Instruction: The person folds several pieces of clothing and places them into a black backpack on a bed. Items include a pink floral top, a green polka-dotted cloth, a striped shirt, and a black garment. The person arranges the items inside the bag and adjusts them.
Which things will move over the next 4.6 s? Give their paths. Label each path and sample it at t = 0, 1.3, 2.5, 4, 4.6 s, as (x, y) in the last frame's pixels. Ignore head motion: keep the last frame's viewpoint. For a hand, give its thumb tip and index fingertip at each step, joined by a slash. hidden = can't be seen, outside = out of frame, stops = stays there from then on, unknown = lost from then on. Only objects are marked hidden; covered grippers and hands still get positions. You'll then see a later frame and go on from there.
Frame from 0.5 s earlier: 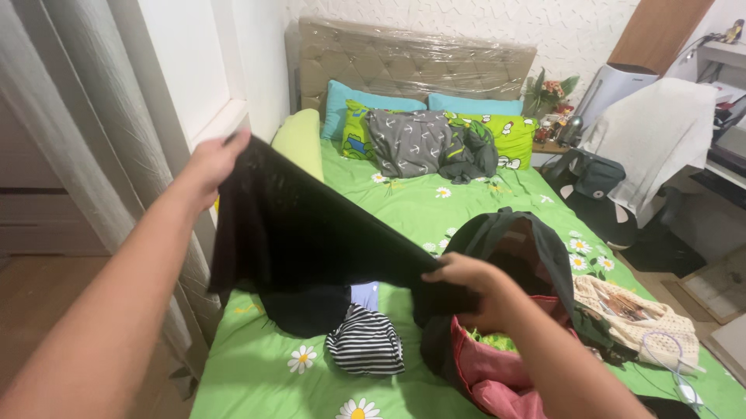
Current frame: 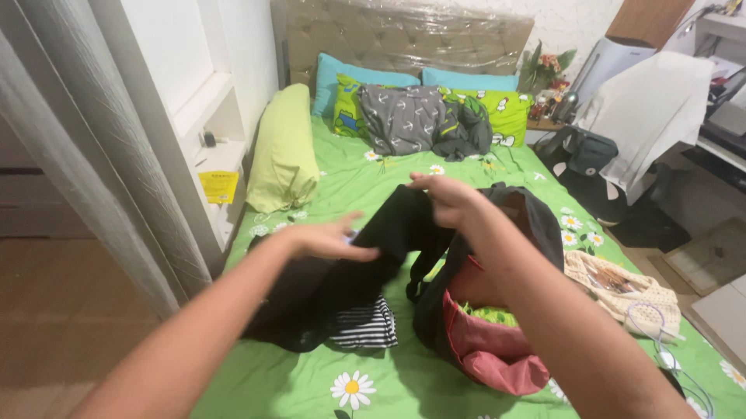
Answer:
long black garment: (356, 270) (363, 282) (360, 247) (406, 224) (381, 199)
left hand: (367, 260)/(357, 215) (381, 247)/(384, 244) (363, 216)/(367, 213) (219, 283)/(230, 260) (183, 242)/(185, 230)
right hand: (410, 186)/(406, 176) (416, 225)/(396, 231) (440, 176)/(413, 184) (591, 77)/(556, 69) (579, 100)/(551, 87)

